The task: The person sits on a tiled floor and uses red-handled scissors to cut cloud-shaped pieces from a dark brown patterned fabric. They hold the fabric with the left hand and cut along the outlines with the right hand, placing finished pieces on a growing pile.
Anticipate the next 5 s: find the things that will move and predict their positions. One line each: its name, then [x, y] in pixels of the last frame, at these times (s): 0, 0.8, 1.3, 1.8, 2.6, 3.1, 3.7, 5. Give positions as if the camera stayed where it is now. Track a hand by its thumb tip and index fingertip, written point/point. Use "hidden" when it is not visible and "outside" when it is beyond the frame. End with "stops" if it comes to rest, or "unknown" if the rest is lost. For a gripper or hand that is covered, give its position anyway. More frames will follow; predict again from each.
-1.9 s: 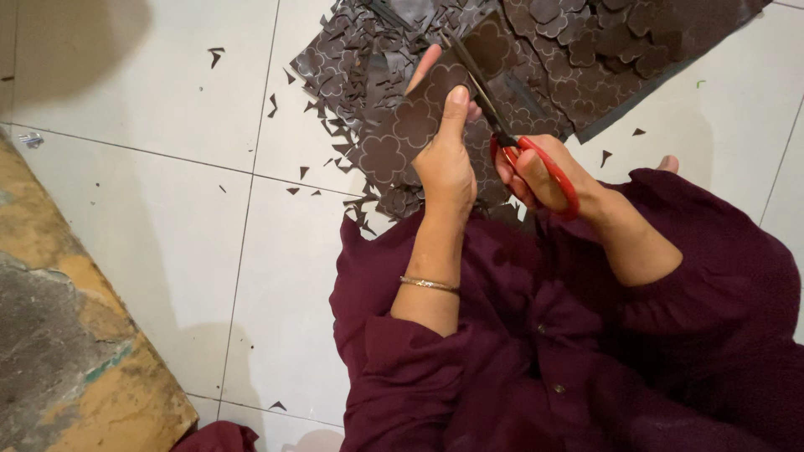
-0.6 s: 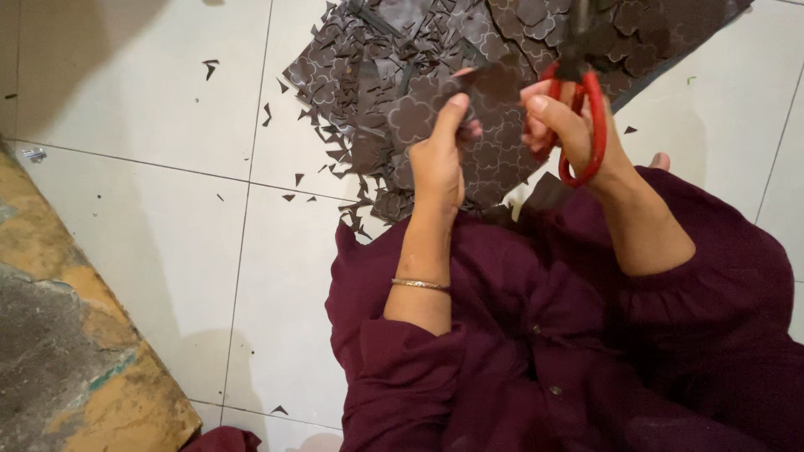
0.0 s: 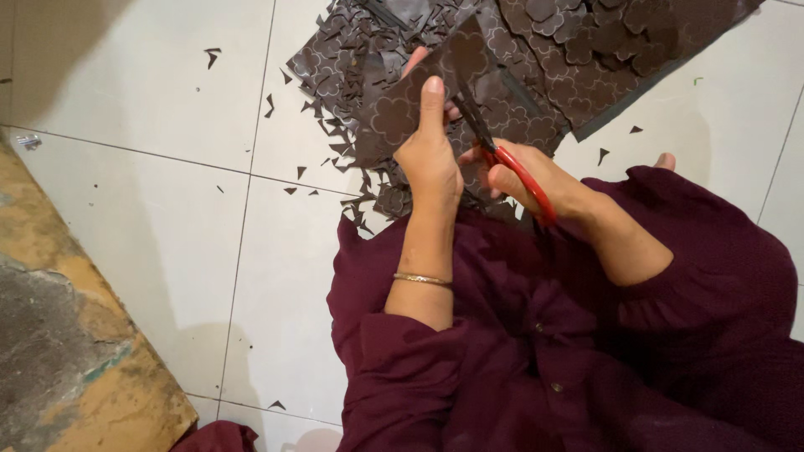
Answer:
red-handled scissors: [489, 144] [495, 140] [496, 138] [496, 138] [503, 130] [576, 64] [490, 131] [503, 129]
brown patterned fabric piece: [415, 100] [431, 92] [414, 105] [411, 104] [430, 102] [488, 103] [433, 65] [447, 72]
left hand: [433, 81]/[420, 52] [447, 81]/[430, 53] [443, 80]/[426, 53] [442, 83]/[427, 59] [460, 91]/[445, 62] [484, 99]/[497, 76] [427, 80]/[414, 57] [453, 79]/[431, 48]
right hand: [492, 176]/[470, 160] [507, 152]/[492, 180] [511, 150]/[495, 185] [503, 146]/[503, 188] [526, 131]/[507, 187] [532, 103]/[535, 109] [487, 160]/[473, 151] [517, 157]/[517, 167]

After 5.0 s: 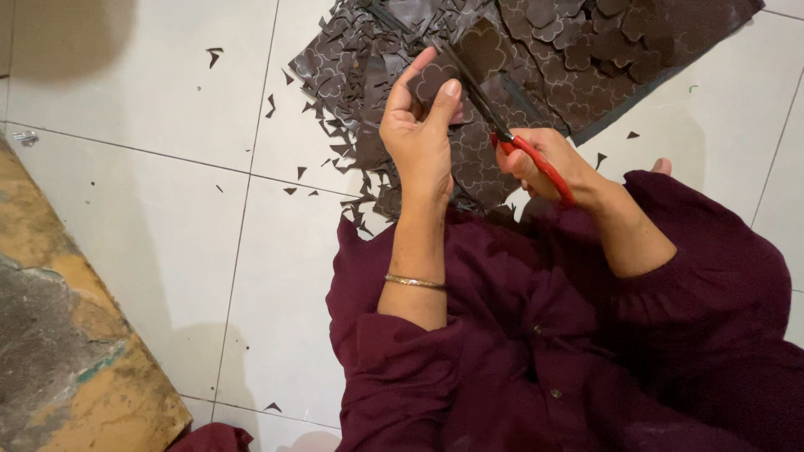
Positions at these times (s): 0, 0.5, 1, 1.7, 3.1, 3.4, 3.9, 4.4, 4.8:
brown patterned fabric piece: [447, 75] [434, 88] [433, 94] [440, 97] [456, 92] [454, 93] [451, 91] stops
left hand: [453, 82]/[432, 52] [452, 86]/[433, 54] [453, 99]/[432, 56] [457, 105]/[435, 59] [459, 95]/[445, 79] [456, 97]/[441, 75] [455, 96]/[436, 72] [452, 96]/[430, 74] [450, 93]/[429, 81]
right hand: [516, 160]/[516, 170] [513, 150]/[525, 171] [523, 146]/[512, 186] [516, 141]/[522, 185] [521, 152]/[493, 161] [531, 146]/[511, 171] [540, 147]/[507, 177] [536, 150]/[518, 179] [525, 148]/[511, 182]

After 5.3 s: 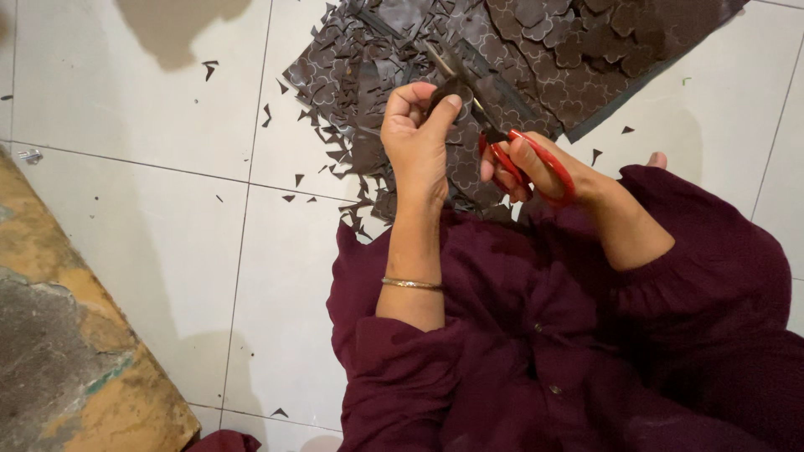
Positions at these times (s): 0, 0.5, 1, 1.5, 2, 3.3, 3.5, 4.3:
red-handled scissors: [494, 133] [499, 121] [538, 83] [499, 130] [505, 132] [519, 138] stops
brown patterned fabric piece: [448, 97] [454, 93] [478, 110] [450, 97] [453, 98] [457, 110] stops
left hand: [453, 97]/[434, 90] [456, 95]/[438, 93] [483, 112]/[474, 89] [457, 95]/[442, 81] [461, 95]/[438, 75] [467, 111]/[438, 86] [469, 111]/[443, 86] [470, 114]/[439, 98]
right hand: [517, 138]/[491, 179] [497, 142]/[490, 155] [519, 119]/[510, 112] [502, 156]/[482, 156] [523, 145]/[502, 170] [551, 142]/[530, 185] [544, 140]/[503, 182] [555, 144]/[516, 187]

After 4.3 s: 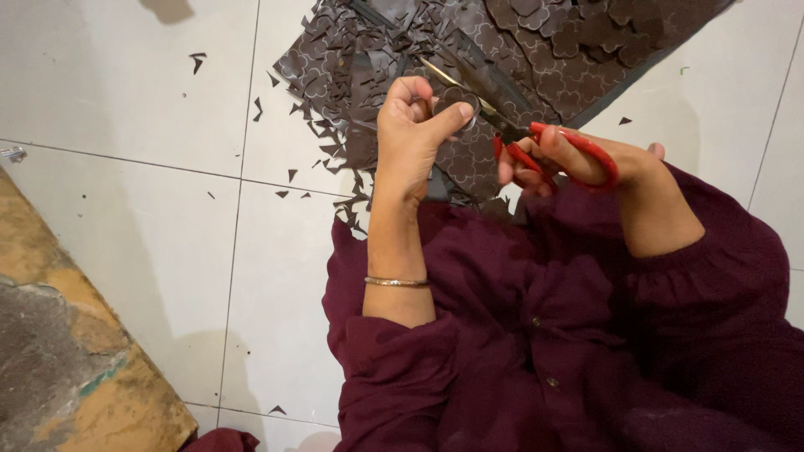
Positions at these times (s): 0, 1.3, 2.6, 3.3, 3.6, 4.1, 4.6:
red-handled scissors: [513, 132] [487, 127] [510, 104] [548, 73] [521, 88] [492, 123] [490, 125]
brown patterned fabric piece: [457, 107] [443, 91] [434, 91] [489, 113] [450, 93] [441, 81] [442, 81]
left hand: [465, 106]/[434, 91] [455, 88]/[430, 71] [448, 90]/[424, 65] [485, 110]/[485, 91] [453, 90]/[443, 83] [438, 89]/[424, 83] [439, 87]/[425, 83]
right hand: [551, 136]/[512, 181] [494, 146]/[467, 156] [515, 117]/[491, 140] [512, 109]/[511, 111] [508, 108]/[488, 118] [490, 141]/[475, 150] [490, 146]/[472, 152]

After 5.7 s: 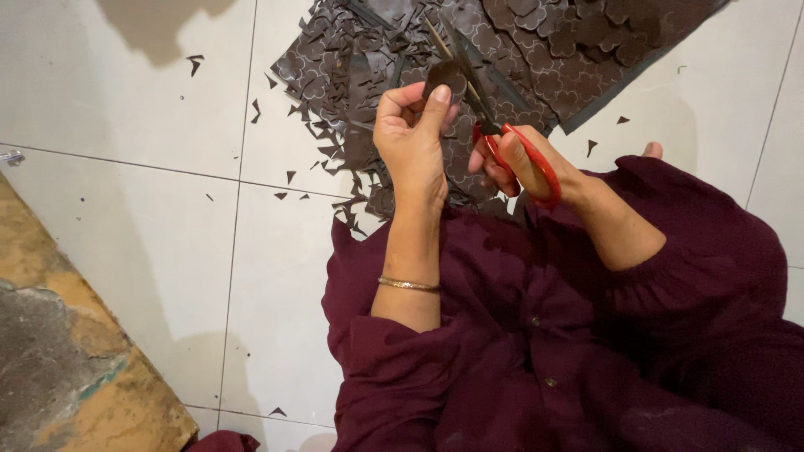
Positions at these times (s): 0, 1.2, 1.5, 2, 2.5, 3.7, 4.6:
red-handled scissors: [490, 127] [500, 124] [497, 123] [490, 127] [509, 113] [501, 125] [519, 124]
brown patterned fabric piece: [443, 83] [445, 89] [445, 88] [441, 88] [441, 93] [446, 92] [457, 102]
left hand: [441, 90]/[428, 89] [445, 94]/[417, 54] [445, 92]/[412, 53] [443, 93]/[414, 58] [446, 94]/[440, 76] [453, 96]/[432, 73] [466, 105]/[467, 108]
right hand: [515, 133]/[481, 170] [514, 147]/[482, 158] [512, 148]/[478, 156] [520, 142]/[484, 172] [511, 138]/[490, 145] [528, 142]/[499, 168] [526, 161]/[503, 156]

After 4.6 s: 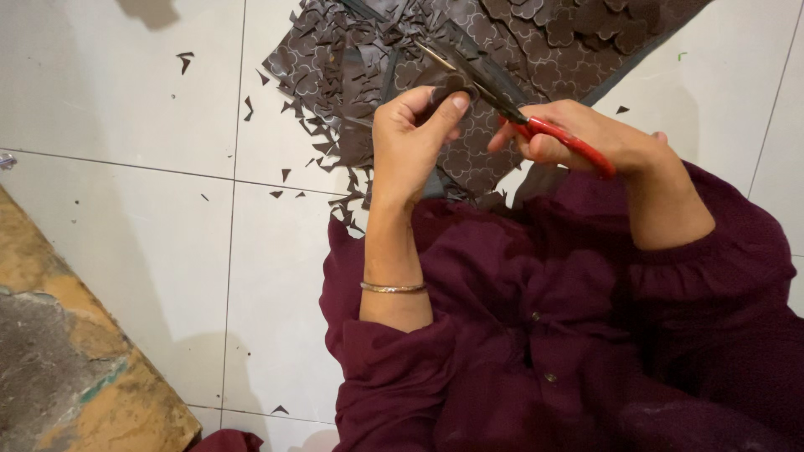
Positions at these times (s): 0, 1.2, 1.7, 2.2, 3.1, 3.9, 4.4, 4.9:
red-handled scissors: [516, 117] [509, 80] [659, 32] [613, 29] [571, 37] [486, 128] [492, 127] [494, 126]
brown patterned fabric piece: [452, 95] [480, 132] hidden hidden hidden hidden hidden hidden
small brown fabric square: hidden hidden [439, 106] [439, 106] [443, 112] [434, 79] [448, 86] [448, 87]
left hand: [462, 99]/[463, 101] [491, 147]/[472, 129] unknown
right hand: [524, 155]/[500, 149] [494, 126]/[497, 128] [625, 9]/[616, 17] [574, 33]/[557, 35] [543, 40]/[516, 58] [489, 162]/[468, 146] [512, 163]/[489, 162] [525, 159]/[480, 163]

